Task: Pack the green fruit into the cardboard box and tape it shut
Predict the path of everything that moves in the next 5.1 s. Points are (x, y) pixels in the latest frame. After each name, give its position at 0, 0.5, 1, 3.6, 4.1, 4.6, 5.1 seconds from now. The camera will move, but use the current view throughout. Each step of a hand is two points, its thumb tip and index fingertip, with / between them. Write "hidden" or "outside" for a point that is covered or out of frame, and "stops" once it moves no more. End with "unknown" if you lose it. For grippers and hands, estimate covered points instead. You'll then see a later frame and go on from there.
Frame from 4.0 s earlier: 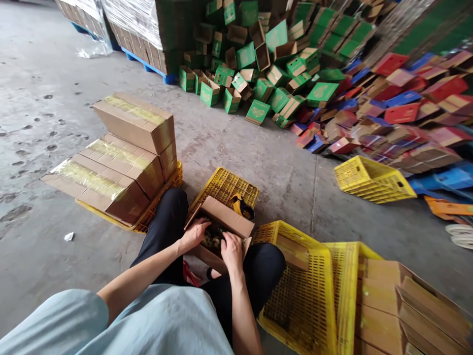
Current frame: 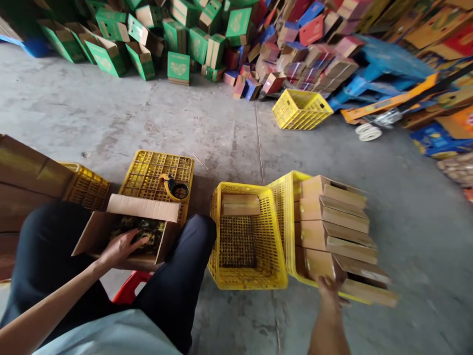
brown cardboard box of fruit: (133, 235) (132, 234) (139, 234) (144, 226) (141, 228) (127, 232) (127, 232)
green fruit: hidden hidden hidden hidden hidden (171, 206) (234, 204)
left hand: (139, 242)/(145, 239) (142, 241)/(145, 237) (149, 234)/(145, 231) (146, 221)/(149, 220) (159, 226)/(163, 220) (147, 216)/(151, 216) (159, 204)/(166, 193)

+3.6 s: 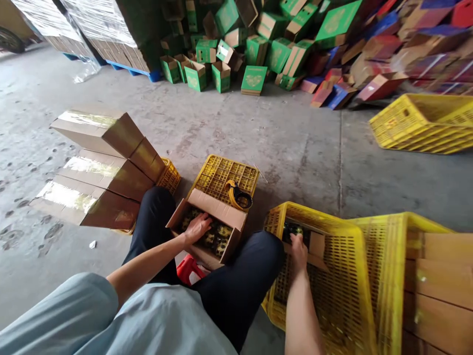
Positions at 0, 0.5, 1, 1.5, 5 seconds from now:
green fruit: hidden hidden (225, 215) (298, 233) (298, 233)
left hand: (208, 226)/(211, 225) (219, 234)/(223, 230) (220, 224)/(222, 225) (236, 218)/(242, 209) (205, 233)/(213, 229)
right hand: (301, 230)/(289, 229) (291, 226)/(286, 225) (293, 267)/(287, 264) (298, 267)/(294, 265) (211, 237)/(216, 234)

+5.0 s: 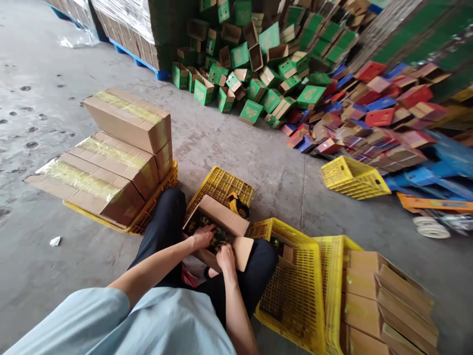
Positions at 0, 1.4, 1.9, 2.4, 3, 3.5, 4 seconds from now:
left hand: (211, 238)/(217, 235) (189, 225)/(187, 210) (192, 213)/(192, 206) (192, 222)/(194, 218) (192, 224)/(198, 220) (192, 224)/(197, 220) (191, 209)/(194, 218)
right hand: (216, 242)/(219, 240) (235, 255)/(244, 246) (252, 248)/(253, 242) (239, 249)/(239, 244) (226, 248)/(235, 238) (235, 259)/(235, 242) unknown

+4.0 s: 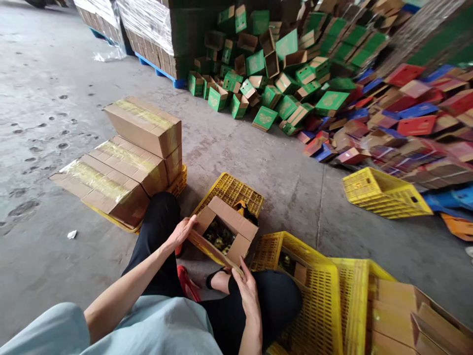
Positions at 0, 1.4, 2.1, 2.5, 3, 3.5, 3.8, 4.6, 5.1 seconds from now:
left hand: (194, 216)/(197, 225) (196, 223)/(196, 217) (197, 223)/(197, 217) (198, 223)/(198, 220) (200, 220)/(199, 217) (199, 221)/(202, 212) (199, 221)/(202, 213) (201, 220)/(202, 213) (204, 220)/(203, 217)

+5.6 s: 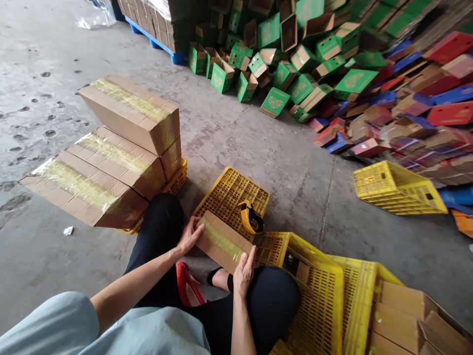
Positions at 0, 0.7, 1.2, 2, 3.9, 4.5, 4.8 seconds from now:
left hand: (205, 224)/(202, 221) (207, 222)/(206, 214) (208, 227)/(207, 220) (210, 227)/(205, 215) (210, 259)/(227, 230) (211, 235)/(204, 210) (205, 228)/(202, 215)
right hand: (245, 254)/(253, 246) (237, 251)/(254, 244) (223, 266)/(243, 244) (226, 265)/(232, 237) (249, 255)/(248, 249) (250, 259)/(248, 251) (250, 261)/(250, 251)

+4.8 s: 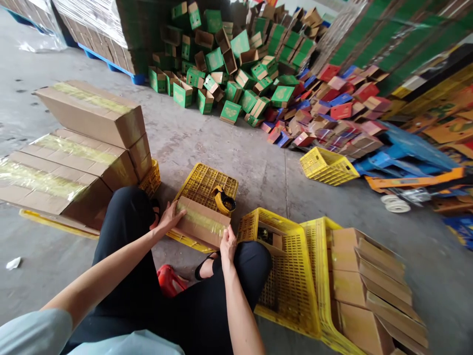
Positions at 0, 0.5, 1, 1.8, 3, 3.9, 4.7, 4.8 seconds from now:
left hand: (184, 210)/(179, 201) (185, 209)/(181, 201) (185, 208)/(182, 200) (191, 219)/(179, 199) (186, 236)/(185, 202) (189, 235)/(186, 202) (195, 237)/(191, 202) (195, 237)/(192, 202)
right hand: (227, 227)/(227, 224) (214, 228)/(228, 221) (208, 241)/(210, 210) (206, 237)/(206, 210) (225, 225)/(227, 229) (204, 234)/(225, 220) (210, 240)/(208, 211) (211, 240)/(207, 213)

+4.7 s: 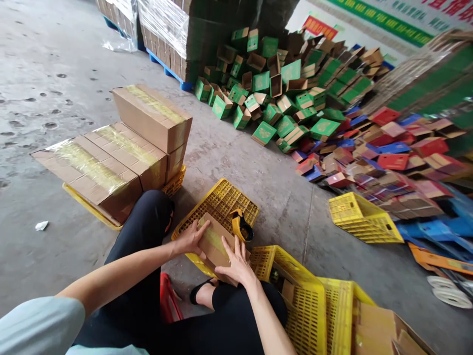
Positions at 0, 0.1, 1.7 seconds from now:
left hand: (203, 261)/(208, 221) (204, 261)/(210, 222) (211, 259)/(218, 240)
right hand: (219, 270)/(223, 237) (219, 271)/(222, 238) (247, 217)/(244, 231)

